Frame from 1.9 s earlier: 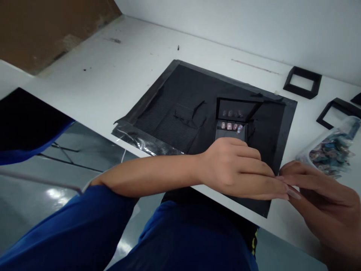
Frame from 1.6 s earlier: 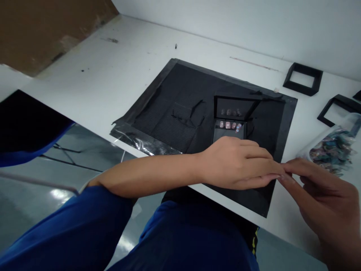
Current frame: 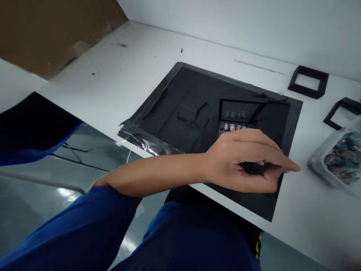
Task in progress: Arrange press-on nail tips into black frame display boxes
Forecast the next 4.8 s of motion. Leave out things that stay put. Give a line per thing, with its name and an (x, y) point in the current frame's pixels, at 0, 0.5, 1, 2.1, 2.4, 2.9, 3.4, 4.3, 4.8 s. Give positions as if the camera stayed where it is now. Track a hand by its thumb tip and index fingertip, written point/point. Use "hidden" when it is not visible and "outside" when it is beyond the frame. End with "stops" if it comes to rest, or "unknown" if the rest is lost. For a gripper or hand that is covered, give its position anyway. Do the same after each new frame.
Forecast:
pale lilac nail tip: hidden hidden hidden (294, 208) (293, 206) hidden hidden hidden (279, 154)
left hand: (279, 164)/(295, 175) (274, 170)/(288, 197) (294, 239)/(287, 242) (290, 216)/(283, 218) (288, 214)/(279, 214) (286, 201)/(279, 202) (288, 205)/(287, 204) (296, 206)/(306, 214) (228, 107)/(226, 115)

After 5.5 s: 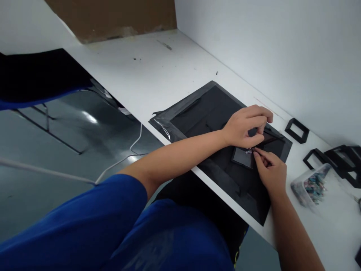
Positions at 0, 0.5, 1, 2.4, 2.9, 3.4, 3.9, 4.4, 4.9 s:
left hand: (257, 132)/(255, 134) (260, 129)/(261, 133) (261, 129)/(262, 133) (262, 130)/(265, 132) (263, 130)/(266, 133) (265, 131)/(268, 134) stops
right hand: (256, 154)/(254, 150) (255, 152)/(254, 149) (255, 153)/(254, 154) (255, 148)/(257, 152) (265, 148)/(257, 152) (270, 149)/(255, 158) (250, 154)/(249, 154) (253, 158)/(252, 151) (257, 156)/(252, 153)

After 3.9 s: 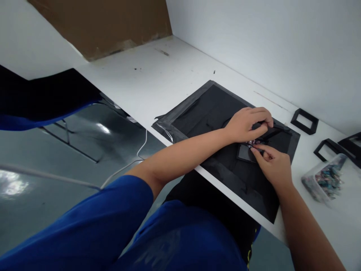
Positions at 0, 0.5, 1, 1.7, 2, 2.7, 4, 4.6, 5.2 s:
pale lilac nail tip: (252, 146) (255, 149) (256, 144) (259, 142) (259, 143) (258, 143) hidden hidden hidden
left hand: (266, 125)/(270, 128) (266, 125)/(271, 129) (266, 123)/(271, 129) (266, 123)/(272, 129) (264, 122)/(271, 128) (265, 122)/(271, 128) (272, 130)/(277, 136) (274, 145)/(279, 151) (275, 143)/(280, 151)
right hand: (254, 150)/(254, 149) (257, 153)/(256, 147) (262, 151)/(256, 149) (264, 148)/(259, 146) (264, 146)/(259, 141) (263, 146)/(260, 142) outside (329, 184)/(327, 181) (324, 180)/(323, 174)

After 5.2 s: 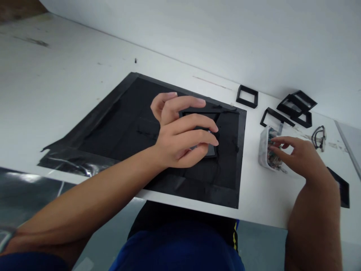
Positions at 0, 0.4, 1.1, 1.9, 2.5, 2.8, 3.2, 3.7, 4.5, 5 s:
green nail tip: hidden hidden hidden hidden hidden hidden hidden hidden (309, 141) (319, 141)
left hand: (203, 137)/(212, 144) (204, 139)/(213, 145) (211, 139)/(218, 134) (209, 143)/(217, 152) (211, 146)/(219, 153) (211, 145)/(219, 153) (214, 145)/(221, 152) (212, 144)/(220, 151) (213, 145)/(220, 152) (213, 147)/(221, 153)
right hand: (272, 148)/(271, 143) (273, 148)/(272, 147) (268, 154)/(268, 149) (294, 152)/(295, 147) (279, 143)/(279, 138) (275, 145)/(273, 141) (275, 148)/(271, 144) (277, 150)/(273, 147) (302, 142)/(303, 139) (307, 142)/(306, 139)

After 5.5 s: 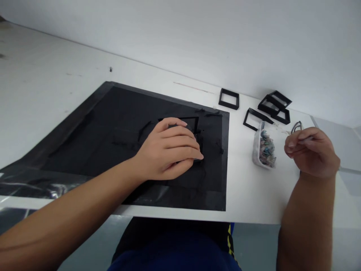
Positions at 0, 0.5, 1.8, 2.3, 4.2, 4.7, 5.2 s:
green nail tip: (309, 139) (298, 135) (280, 133) hidden hidden hidden hidden
pink patterned nail tip: hidden hidden hidden hidden (196, 165) (178, 157) (178, 156)
left hand: (192, 154)/(200, 158) (192, 154)/(200, 159) (193, 155)/(200, 160) (194, 157)/(204, 162) (141, 106)/(163, 109) (162, 115)/(179, 114) (164, 117)/(179, 116)
right hand: (303, 143)/(300, 140) (295, 139)/(290, 138) (282, 135)/(278, 136) (263, 156)/(265, 152) (206, 176)/(189, 177) (180, 165)/(172, 162) (191, 162)/(178, 159)

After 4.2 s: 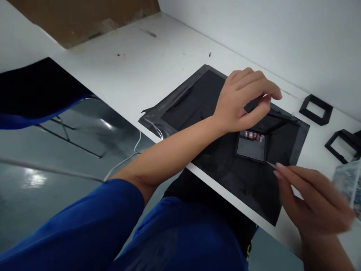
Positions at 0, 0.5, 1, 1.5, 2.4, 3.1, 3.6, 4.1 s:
clear plastic tub of nail tips: (351, 186) (351, 186) (351, 186) (325, 188) (289, 190) (338, 178) stops
pink patterned nail tip: (271, 165) (245, 148) (246, 147) (246, 147) (246, 147) (246, 147) (246, 147) hidden
pointed mauve nail tip: hidden hidden hidden hidden hidden (350, 242) outside (285, 178)
left hand: (266, 94)/(272, 101) (268, 106)/(278, 110) (269, 109)/(278, 112) (279, 159)/(281, 169) (313, 217)/(302, 215) (340, 225)/(342, 239) outside (288, 174)/(293, 190)
right hand: (278, 181)/(276, 175) (248, 156)/(245, 151) (261, 159)/(255, 151) unknown

